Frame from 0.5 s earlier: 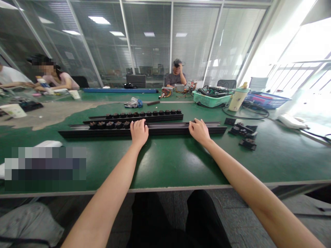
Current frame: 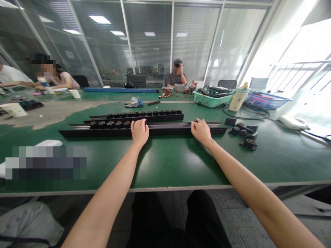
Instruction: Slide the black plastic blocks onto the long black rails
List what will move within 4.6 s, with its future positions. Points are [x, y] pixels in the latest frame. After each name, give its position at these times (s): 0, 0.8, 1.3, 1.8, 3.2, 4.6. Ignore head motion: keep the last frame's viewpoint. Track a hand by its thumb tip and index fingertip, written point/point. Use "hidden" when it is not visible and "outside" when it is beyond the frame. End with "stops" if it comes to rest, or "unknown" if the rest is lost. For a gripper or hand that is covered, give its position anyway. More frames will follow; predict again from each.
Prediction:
right hand: [192, 123]/[191, 126] [194, 123]/[193, 127] [196, 122]/[195, 127] [196, 122]/[195, 128] stops

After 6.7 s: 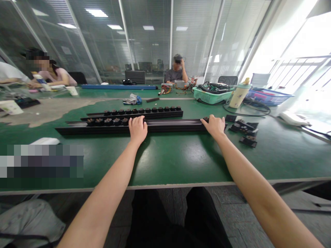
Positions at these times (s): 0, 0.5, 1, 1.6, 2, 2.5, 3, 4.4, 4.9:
black plastic block: [208, 120] [208, 120] [209, 120] [210, 120] [211, 120] [212, 120] [214, 120] [216, 119] [217, 119]
right hand: [202, 120]/[209, 121] [201, 120]/[207, 120] [202, 121]/[206, 120] [204, 120]/[206, 120] [204, 120]/[208, 120] [206, 120]/[209, 121] [208, 120]/[211, 120] [210, 120]/[213, 120] [212, 120]/[215, 120]

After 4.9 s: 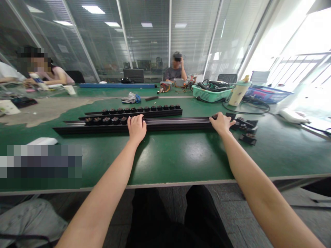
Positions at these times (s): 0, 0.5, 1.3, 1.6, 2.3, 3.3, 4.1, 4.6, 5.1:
black plastic block: [217, 117] [219, 118] [220, 117] [221, 117] [227, 118] [239, 122] stops
right hand: [211, 118]/[215, 118] [215, 118]/[218, 118] [216, 119]/[220, 117] [217, 119]/[220, 116] [219, 119]/[223, 117] [235, 123]/[239, 120] [219, 108]/[220, 100] unknown

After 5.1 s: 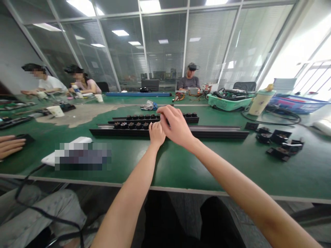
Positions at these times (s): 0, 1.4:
right hand: [164, 120]/[156, 118] [161, 127]/[161, 125]

